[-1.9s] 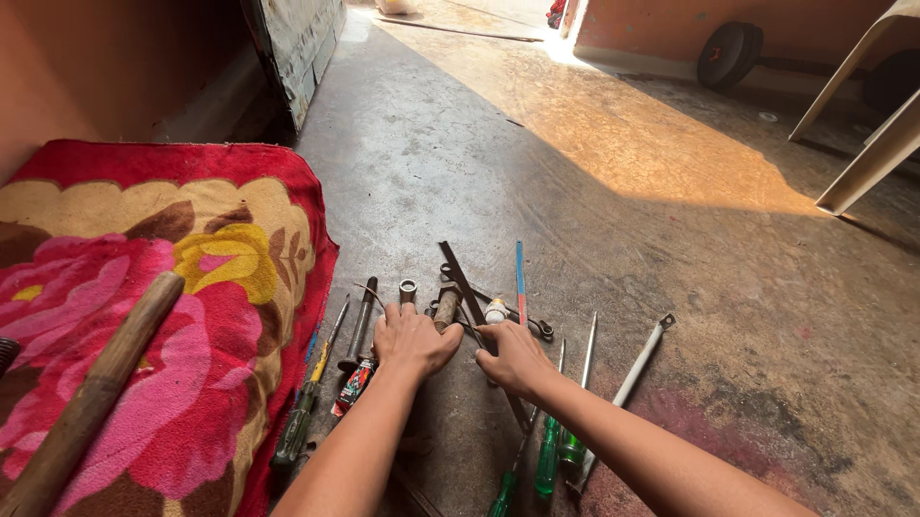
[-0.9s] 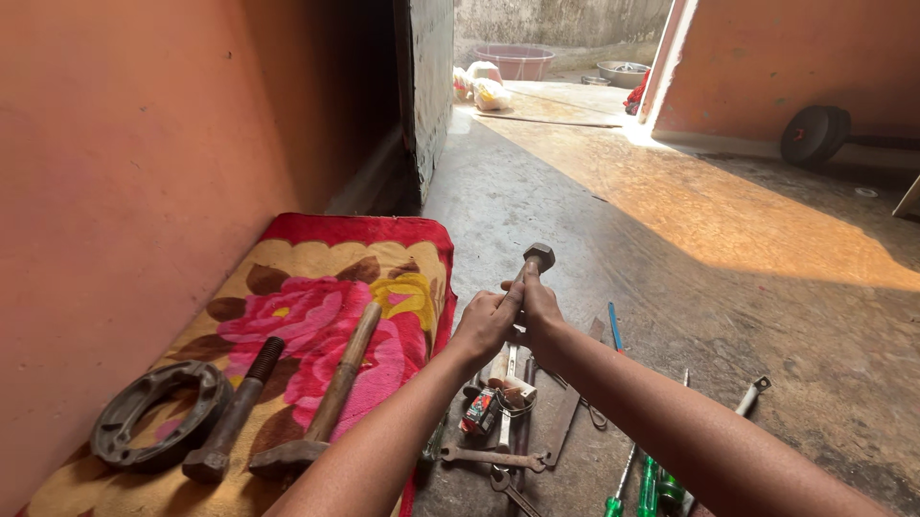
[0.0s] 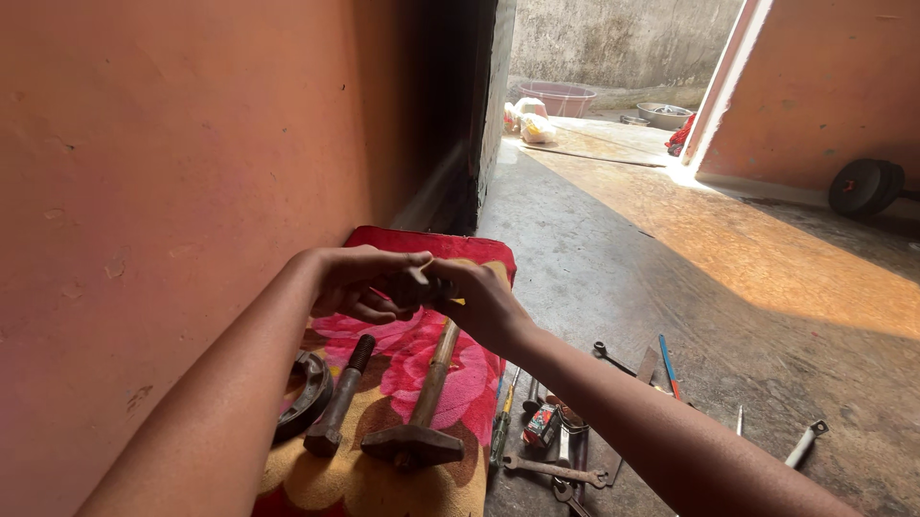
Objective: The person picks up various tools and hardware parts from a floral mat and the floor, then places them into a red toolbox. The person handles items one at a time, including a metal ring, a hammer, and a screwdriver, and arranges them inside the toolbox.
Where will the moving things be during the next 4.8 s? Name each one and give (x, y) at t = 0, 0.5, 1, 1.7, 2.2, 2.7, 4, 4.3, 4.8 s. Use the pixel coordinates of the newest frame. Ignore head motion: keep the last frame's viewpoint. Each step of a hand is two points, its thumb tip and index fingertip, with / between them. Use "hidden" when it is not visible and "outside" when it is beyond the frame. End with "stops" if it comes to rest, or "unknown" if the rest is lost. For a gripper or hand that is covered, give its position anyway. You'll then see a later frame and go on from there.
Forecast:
rusty grey-brown hex bolt: (415, 284) (370, 372) (373, 375) (401, 366) (392, 368) (372, 375) stops
wooden-handled hammer: (431, 391) (431, 391) (431, 391) (431, 391) (424, 393) (424, 387) (420, 385) (420, 385) (413, 386)
left hand: (421, 256)/(413, 292) (403, 376)/(372, 367) (389, 396)/(364, 393) (387, 407)/(361, 384) (386, 404)/(350, 394) (386, 350)/(365, 363) (280, 193)/(290, 203) (327, 271)/(319, 279) (386, 324)/(396, 292)
right hand: (422, 301)/(422, 280) (403, 357)/(397, 357) (393, 378)/(381, 356) (436, 343)/(418, 329) (408, 374)/(448, 318) (409, 380)/(423, 353) (486, 318)/(460, 267) (433, 356)/(438, 340) (397, 384)/(437, 365)

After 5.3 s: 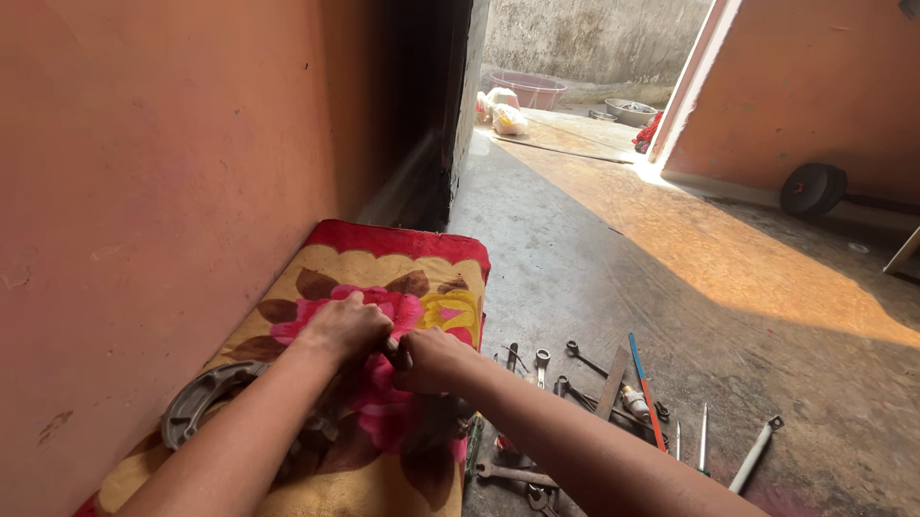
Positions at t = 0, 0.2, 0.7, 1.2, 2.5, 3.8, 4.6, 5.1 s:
rusty grey-brown hex bolt: (325, 409) (325, 409) (325, 409) (325, 409) (345, 371) (353, 352) (357, 355) (375, 354)
dark hex bolt with black threads: (289, 478) (289, 478) (289, 478) (289, 478) (289, 478) (289, 478) (291, 424) (316, 412)
wooden-handled hammer: (405, 365) (395, 357) (398, 339) (383, 334) stops
left hand: (372, 338)/(369, 338) (356, 331)/(355, 334) (347, 333)/(346, 324) (328, 326)/(336, 321) (340, 328)/(327, 345) (316, 339)/(319, 347) (329, 394)/(341, 377) (318, 356)/(326, 344)
right hand: (395, 389)/(401, 373) (416, 360)/(426, 326) (436, 353)/(454, 324) (414, 348)/(447, 325) (363, 392)/(364, 368) (392, 375)/(383, 349) (384, 383)/(380, 344) (395, 334)/(392, 339)

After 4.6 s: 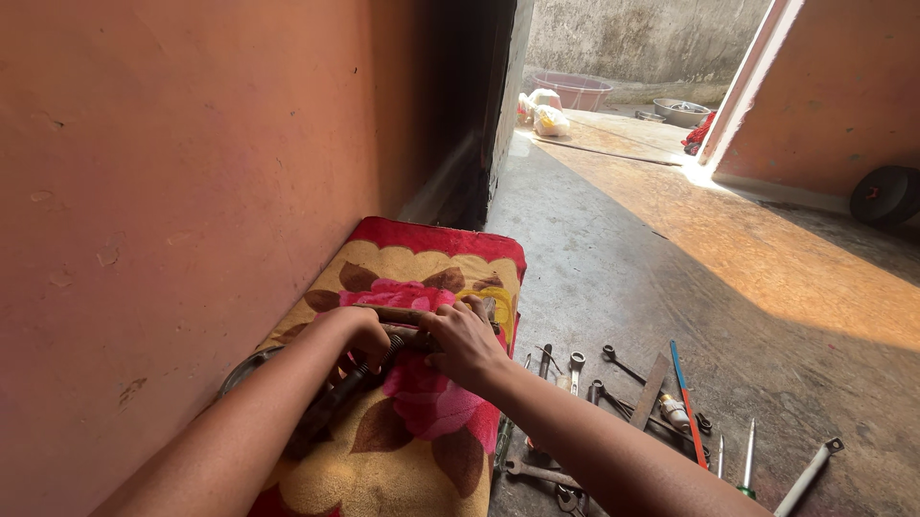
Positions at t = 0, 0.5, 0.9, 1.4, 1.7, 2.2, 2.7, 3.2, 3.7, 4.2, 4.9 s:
rusty grey-brown hex bolt: (402, 335) (420, 334) (420, 334) (420, 334) (420, 334) (420, 334) (420, 334) (420, 334) (420, 334) (420, 334) (441, 342)
dark hex bolt with black threads: (345, 388) (365, 374) (387, 370) (402, 348) (413, 359) (412, 374) (411, 370) (422, 373) stops
wooden-handled hammer: (410, 316) (410, 316) (410, 316) (410, 316) (410, 316) (410, 316) (410, 316) (410, 316) (436, 317) (433, 317) (441, 320)
left hand: (375, 372)/(386, 358) (366, 335)/(374, 325) (375, 326)/(377, 325) (365, 316)/(363, 328) (376, 337)/(363, 349) (370, 352)/(355, 348) (366, 343)/(354, 336) (448, 329)/(453, 301) (453, 336)/(461, 321) (457, 334)/(467, 315) (445, 335)/(433, 313)
right hand: (426, 364)/(424, 327) (438, 318)/(436, 323) (380, 422)/(412, 382) (436, 399)/(452, 377) (457, 400)/(460, 367) (453, 397)/(475, 352) (455, 387)/(486, 339) (487, 382)/(495, 339) (473, 376)/(499, 329) stops

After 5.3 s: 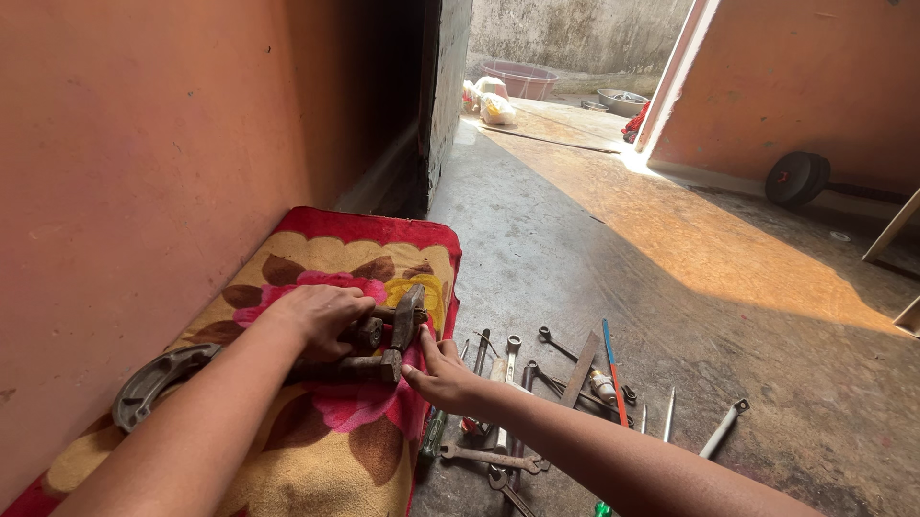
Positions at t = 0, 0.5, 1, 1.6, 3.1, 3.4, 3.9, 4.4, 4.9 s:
rusty grey-brown hex bolt: (348, 332) (359, 340) (361, 340) (348, 338) (330, 341) stops
metal brake shoe ring: (175, 389) (175, 389) (175, 389) (175, 389) (180, 401) (185, 399) (172, 400) (172, 418) (217, 445)
left hand: (346, 350)/(358, 316) (346, 342)/(362, 327) (354, 345)/(379, 323) (329, 363)/(327, 340) (188, 327)/(195, 293) (177, 327)/(188, 283) (163, 412)/(190, 344) (171, 415)/(186, 373) (220, 426)/(224, 380)
right hand: (401, 369)/(428, 327) (399, 369)/(425, 330) (399, 369)/(426, 329) (398, 371)/(425, 332) (317, 382)/(310, 341) (243, 429)/(251, 368) (212, 448)/(223, 373) (220, 457)/(231, 396) (273, 481)/(288, 420)

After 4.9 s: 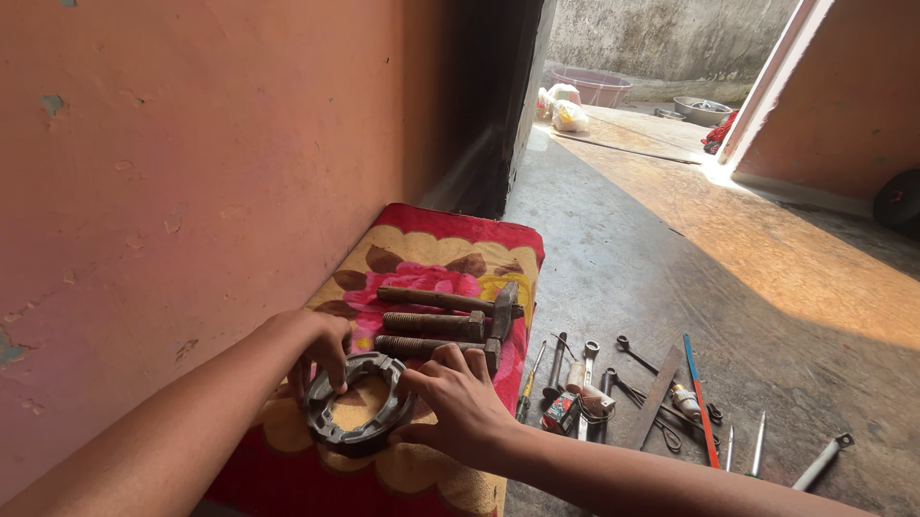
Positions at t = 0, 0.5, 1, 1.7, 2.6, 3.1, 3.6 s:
metal brake shoe ring: (361, 402) (408, 404) (433, 407) (435, 407) (435, 410) (436, 410) (438, 402)
left hand: (337, 390)/(337, 351) (383, 391)/(380, 359) (404, 390)/(397, 362) (408, 398)/(390, 369) (409, 399)/(392, 372) (417, 393)/(397, 367) (424, 386)/(396, 366)
right hand: (392, 443)/(404, 391) (446, 453)/(451, 398) (470, 457)/(472, 401) (473, 460)/(478, 390) (479, 451)/(482, 387) (483, 451)/(479, 385) (481, 446)/(473, 379)

